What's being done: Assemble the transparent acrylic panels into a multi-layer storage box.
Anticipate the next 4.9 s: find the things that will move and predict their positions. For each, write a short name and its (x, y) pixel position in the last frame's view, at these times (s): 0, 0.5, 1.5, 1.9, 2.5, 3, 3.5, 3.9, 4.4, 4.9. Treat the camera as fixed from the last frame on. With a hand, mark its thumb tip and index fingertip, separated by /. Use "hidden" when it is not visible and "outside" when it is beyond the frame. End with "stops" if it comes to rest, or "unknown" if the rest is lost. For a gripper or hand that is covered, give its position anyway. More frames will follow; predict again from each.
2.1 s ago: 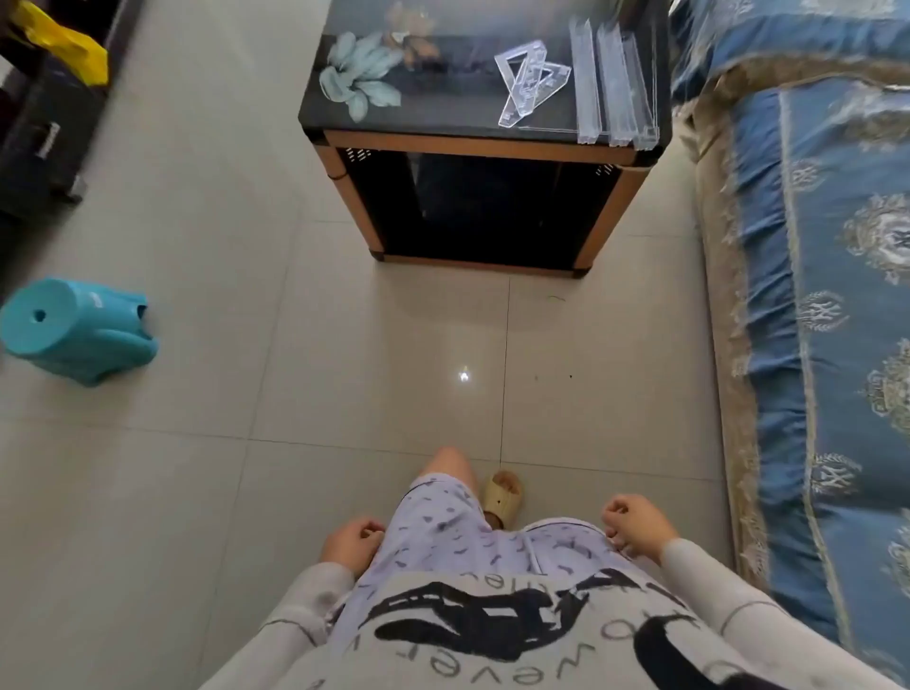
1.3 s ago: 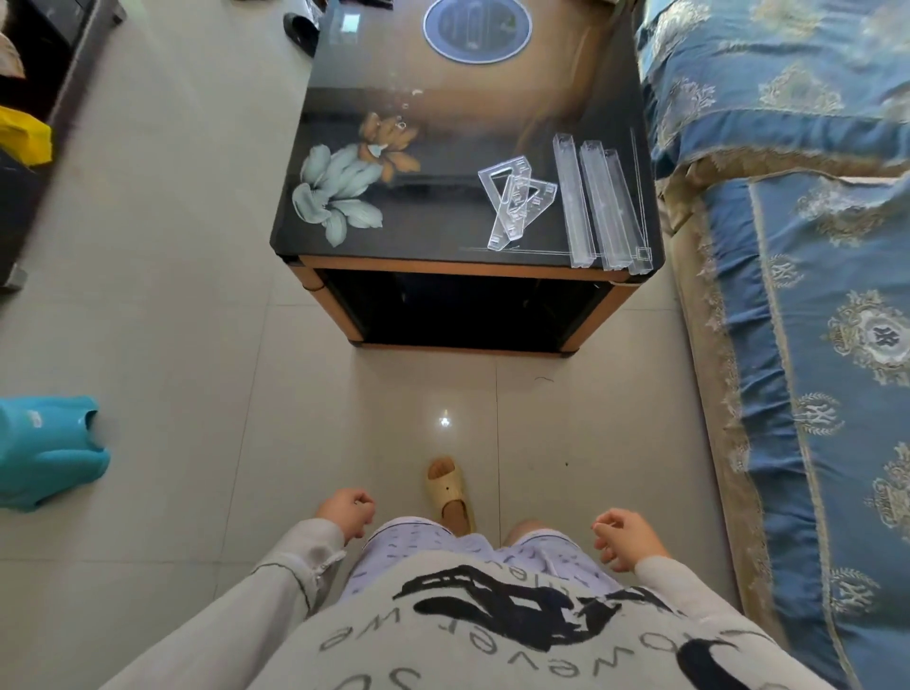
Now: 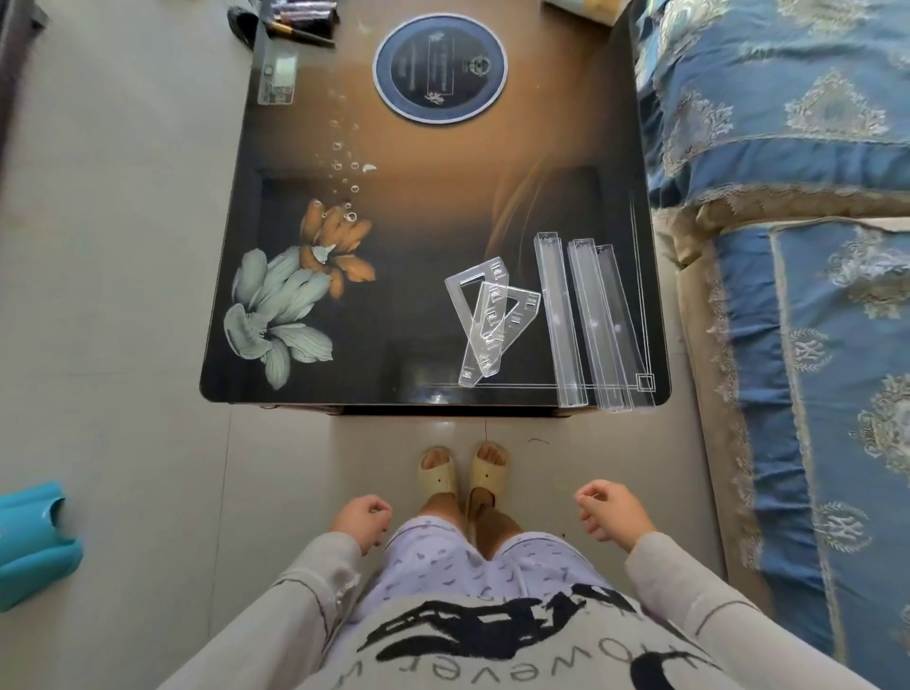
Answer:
clear triangular side panel: (479, 299) (479, 306) (437, 308) (372, 306) (377, 300) (373, 296) (348, 304) (345, 303) stops
clear acrylic shelf strip: (560, 317) (560, 317) (532, 285) (469, 331) (478, 349) (479, 356) (446, 360) (439, 361) (437, 362) (421, 359)
left hand: (378, 519)/(390, 521) (496, 330)/(473, 321) (445, 309)/(439, 310) (366, 307)/(375, 299) (368, 305)/(378, 299) (377, 330)/(384, 338) (350, 360)/(354, 356) (358, 360)/(337, 344) (462, 319)/(455, 315) (469, 313)/(466, 311)
right hand: (585, 503)/(577, 507) (562, 328)/(572, 321) (525, 308)/(526, 315) (458, 343)/(448, 301) (467, 354)/(440, 327) (468, 362)/(439, 332) (445, 363)/(418, 333) (433, 358)/(424, 324) (514, 340)/(520, 332) (509, 328)/(507, 331)

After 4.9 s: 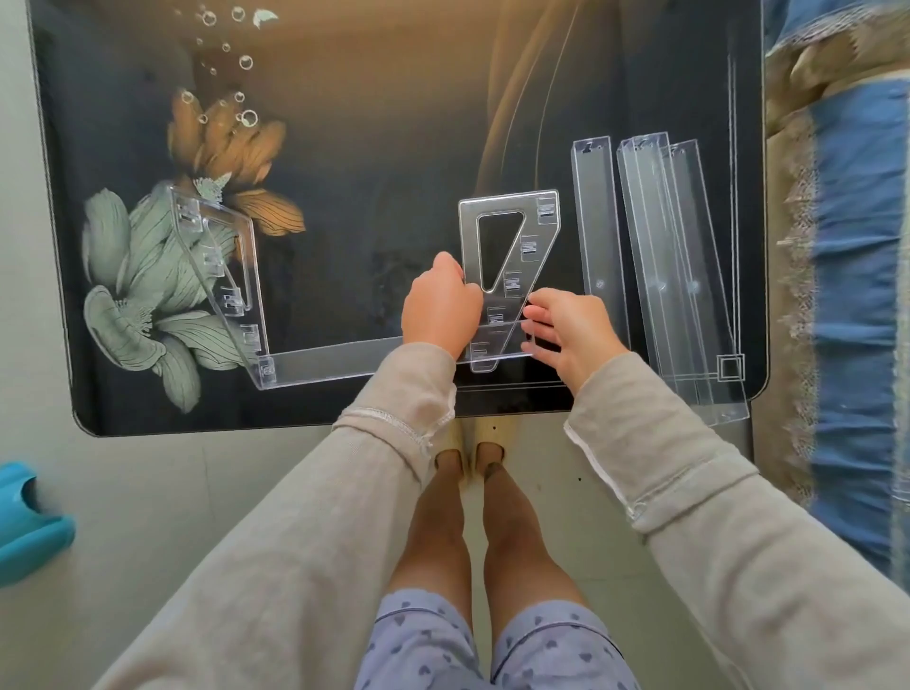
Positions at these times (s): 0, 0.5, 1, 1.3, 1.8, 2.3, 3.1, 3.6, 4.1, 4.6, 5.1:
clear triangular side panel: (225, 277) (225, 277) (225, 277) (225, 277) (225, 277) (225, 277) (225, 277) (225, 277) (225, 277) (228, 300) (234, 286)
clear triangular side panel: (508, 270) (521, 270) (512, 261) (510, 259) (541, 257) (539, 254) (530, 257) (551, 253) stops
clear acrylic shelf strip: (391, 357) (378, 392) (381, 383) (391, 367) (395, 366) (397, 368) (396, 367) (414, 366) stops
clear acrylic shelf strip: (601, 263) (601, 263) (601, 263) (601, 263) (601, 263) (601, 263) (601, 263) (599, 270) (580, 266) (460, 310) (423, 339)
left hand: (461, 278)/(457, 272) (515, 420)/(495, 344) (475, 413)/(477, 377) (483, 386)/(484, 346) (490, 381)/(488, 342) (492, 380)/(491, 339) (492, 376)/(493, 342) (511, 374)/(513, 339) (512, 373)/(510, 324) (309, 391)/(291, 354) (273, 377)/(243, 341)
right hand: (527, 302)/(523, 300) (521, 292)/(537, 301) (518, 291)/(535, 293) (520, 300)/(528, 292) (539, 299)/(546, 313) (536, 296)/(544, 306) (528, 302)/(538, 310) (586, 294)/(591, 272) (571, 291)/(603, 248) (465, 358)/(472, 299) (366, 356)/(363, 303)

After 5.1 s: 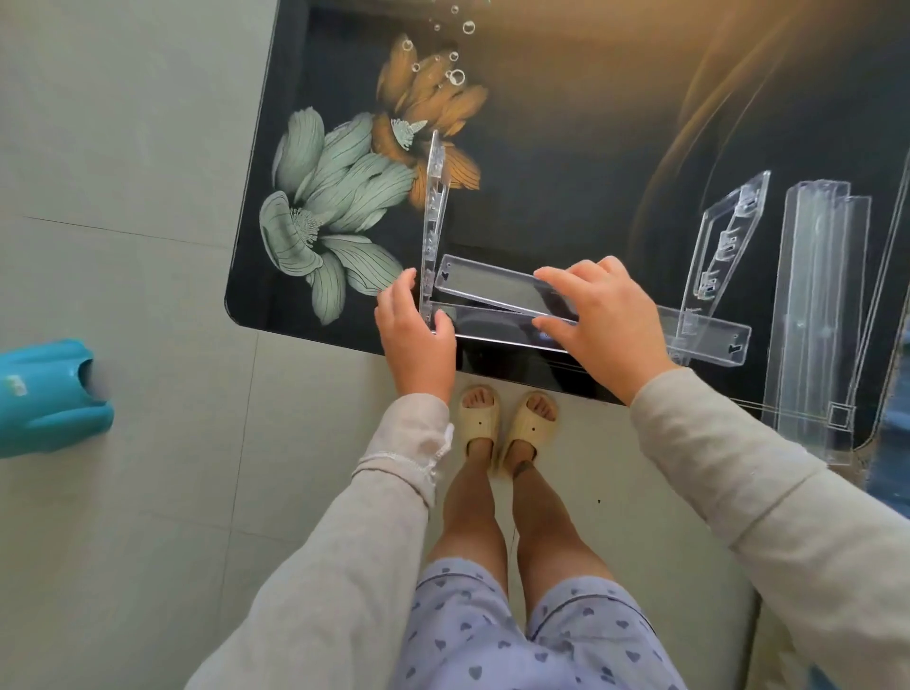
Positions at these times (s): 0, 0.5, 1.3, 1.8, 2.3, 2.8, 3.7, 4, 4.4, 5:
clear triangular side panel: (434, 221) (431, 216) (434, 218) (441, 226) (460, 231) (460, 231) (460, 231) (460, 231) (460, 231) (453, 223)
clear triangular side panel: (721, 259) (721, 259) (721, 259) (721, 259) (721, 259) (722, 279) (740, 279) stops
clear acrylic shelf strip: (590, 310) (567, 302) (563, 303) (566, 306) (567, 306) (568, 309) (579, 314) stops
clear acrylic shelf strip: (806, 316) (806, 316) (806, 316) (806, 316) (806, 316) (806, 316) (820, 297) (825, 276) (592, 301) (595, 274)
left hand: (433, 311)/(414, 272) (414, 308)/(416, 276) (421, 300)/(421, 282) (431, 305)/(424, 277) (656, 339)/(668, 297) (681, 334)/(683, 308) (659, 335)/(660, 298) (631, 328)/(625, 289) (452, 279)/(424, 237) (447, 272)/(448, 230)
right hand: (533, 312)/(539, 266) (516, 312)/(519, 270) (518, 311)/(520, 275) (525, 314)/(526, 261) (690, 355)/(708, 329) (698, 352)/(684, 343) (797, 313)/(840, 300) (783, 306)/(834, 283) (569, 313)/(577, 269) (573, 288)/(564, 243)

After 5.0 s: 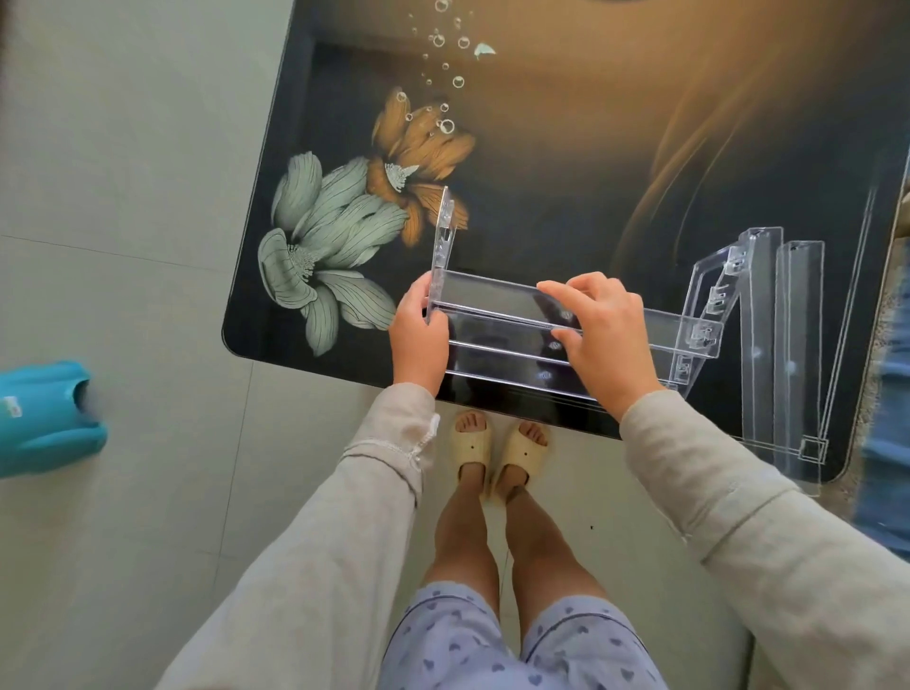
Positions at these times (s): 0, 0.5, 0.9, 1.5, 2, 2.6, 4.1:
clear acrylic shelf strip: (761, 349) (761, 349) (761, 349) (761, 349) (761, 349) (766, 345) (658, 344)
left hand: (434, 309)/(436, 270) (439, 282)/(439, 271) (456, 302)/(419, 279) (677, 342)/(677, 302) (667, 349)/(666, 314) (618, 363)/(625, 316) (469, 300)/(446, 250)
right hand: (553, 326)/(544, 284) (557, 325)/(544, 284) (595, 355)/(603, 312) (693, 364)/(698, 333) (693, 367)/(698, 336) (786, 385)/(786, 370) (649, 358)/(661, 299)

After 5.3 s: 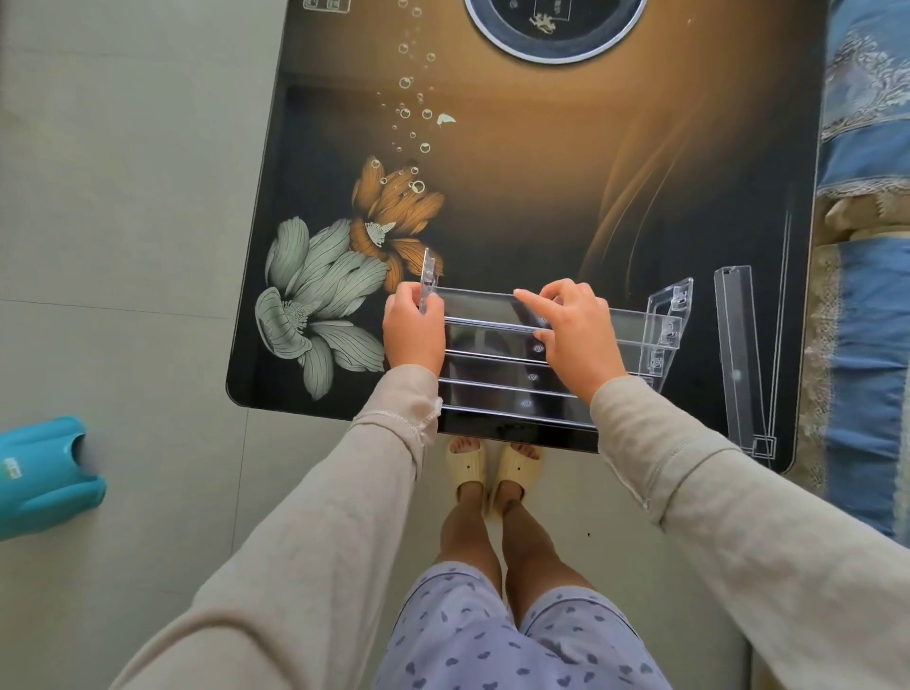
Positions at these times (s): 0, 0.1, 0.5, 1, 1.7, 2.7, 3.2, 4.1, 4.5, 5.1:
clear triangular side panel: (428, 299) (429, 296) (444, 322) (444, 322) (444, 322) (444, 322) (444, 322) (431, 323) stops
clear triangular side panel: (663, 341) (663, 341) (663, 341) (666, 347) (663, 346) (670, 358) stops
clear acrylic shelf strip: (742, 370) (742, 370) (742, 370) (742, 370) (742, 370) (749, 364) (772, 357) (562, 293) stops
left hand: (427, 294)/(426, 293) (426, 294)/(423, 292) (433, 289)/(406, 275) (666, 345)/(655, 292) (652, 342)/(649, 311) (573, 346)/(572, 312) (561, 343)/(554, 304) (430, 287)/(431, 258) (429, 315)/(433, 250) (431, 276)/(436, 269)
right hand: (539, 324)/(522, 284) (539, 325)/(522, 285) (553, 337)/(559, 286) (648, 358)/(664, 326) (652, 355)/(661, 331) (734, 368)/(781, 356) (749, 361)/(774, 351) (540, 304)/(523, 257) stops

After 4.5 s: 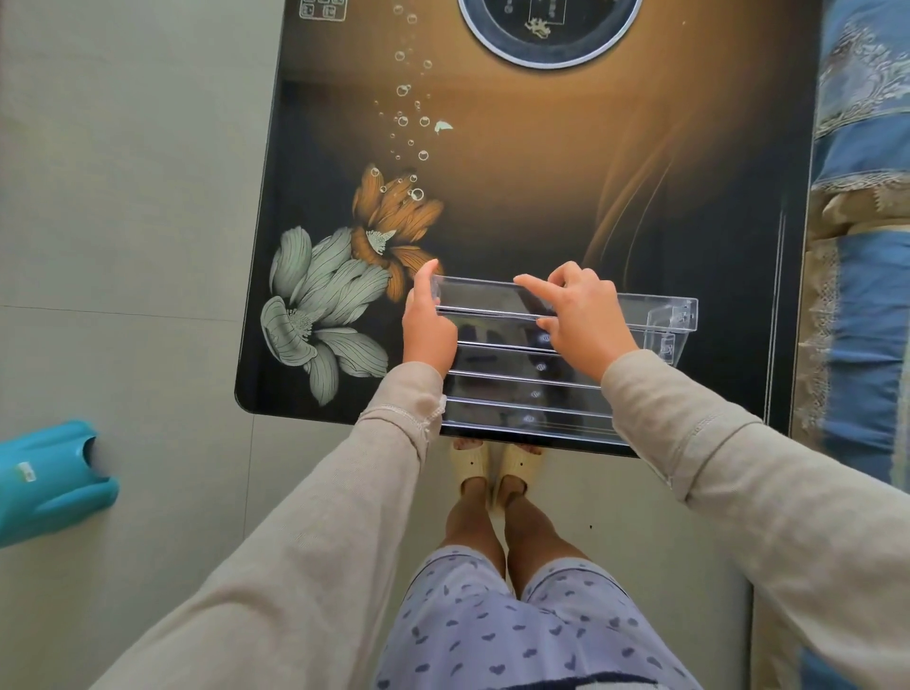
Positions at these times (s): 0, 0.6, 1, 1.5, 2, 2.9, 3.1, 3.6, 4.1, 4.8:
clear triangular side panel: (439, 334) (436, 337) (434, 338) (431, 340) (431, 340) (431, 340) (431, 340) (433, 348) stops
clear triangular side panel: (665, 356) (665, 356) (665, 356) (665, 374) (661, 376) (663, 381) (660, 380) (672, 361) (665, 371) (689, 426)
clear acrylic shelf strip: (537, 423) (537, 423) (537, 423) (537, 423) (537, 423) (537, 423) (537, 423) (529, 424) (527, 430) (537, 443)
left hand: (430, 324)/(432, 261) (431, 286)/(436, 278) (446, 286)/(429, 253) (640, 325)/(640, 282) (647, 326)/(664, 288) (635, 335)/(665, 287) (592, 353)/(618, 308) (522, 370)/(531, 330) (505, 406)/(508, 378) (520, 385)/(530, 338)
right hand: (539, 313)/(521, 269) (541, 309)/(522, 268) (559, 325)/(560, 262) (676, 340)/(674, 319) (674, 336)/(662, 325) (675, 340)/(660, 328) (681, 346)/(696, 313) (529, 313)/(525, 273) (528, 316)/(519, 285) (537, 326)/(540, 274)

